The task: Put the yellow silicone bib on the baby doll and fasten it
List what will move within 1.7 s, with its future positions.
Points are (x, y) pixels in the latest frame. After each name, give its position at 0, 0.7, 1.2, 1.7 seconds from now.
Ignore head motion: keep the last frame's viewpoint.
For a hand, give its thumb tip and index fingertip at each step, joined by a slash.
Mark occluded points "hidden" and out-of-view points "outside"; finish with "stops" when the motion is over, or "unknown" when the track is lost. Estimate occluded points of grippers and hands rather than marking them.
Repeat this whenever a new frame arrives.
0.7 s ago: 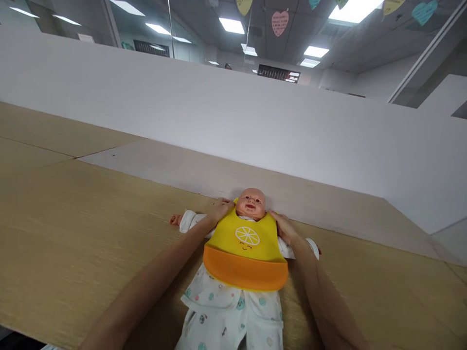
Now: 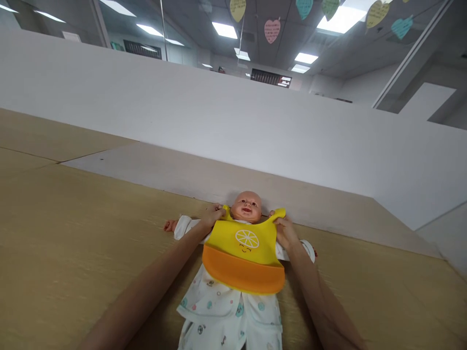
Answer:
right hand: (275, 223)/(274, 216) (281, 203)/(278, 205) (281, 202)/(282, 200) (276, 200)/(276, 201)

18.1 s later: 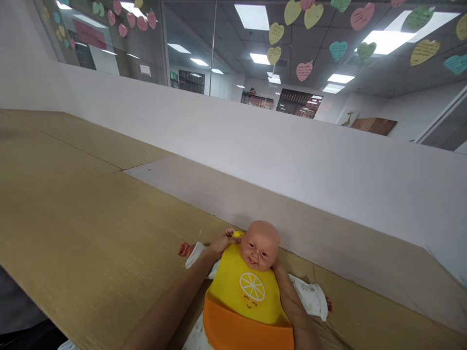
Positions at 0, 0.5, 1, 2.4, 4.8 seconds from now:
yellow silicone bib with orange pocket: (250, 302) (249, 300) (247, 299) (245, 297) (247, 292)
left hand: (240, 243)/(236, 237) (238, 243)/(238, 234) (238, 244)/(244, 239) (234, 243)/(245, 240) (240, 238)/(243, 229)

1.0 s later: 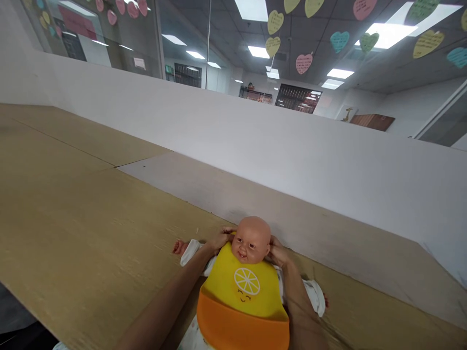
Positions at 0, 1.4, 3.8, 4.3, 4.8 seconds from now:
yellow silicone bib with orange pocket: (244, 297) (243, 294) (245, 289) (246, 288) (245, 284)
left hand: (235, 241)/(242, 236) (231, 241)/(242, 237) (237, 235)/(241, 226) (237, 233)/(240, 230) (236, 238)/(236, 234)
right hand: (259, 245)/(256, 236) (265, 240)/(262, 237) (265, 248)/(260, 241) (285, 243)/(283, 247) (210, 327)/(211, 316)

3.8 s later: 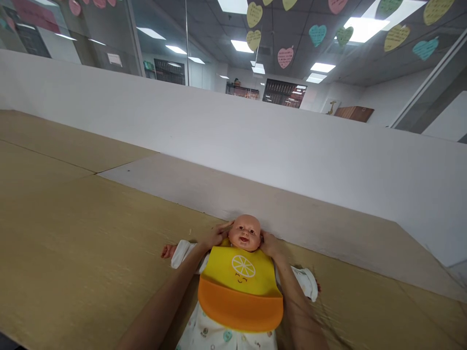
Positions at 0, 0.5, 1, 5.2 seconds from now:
left hand: (231, 232)/(234, 223) (230, 230)/(234, 227) (230, 235)/(230, 231) (230, 237)/(225, 242)
right hand: (259, 242)/(254, 235) (277, 235)/(276, 238) (208, 324)/(209, 313) (260, 243)/(254, 237)

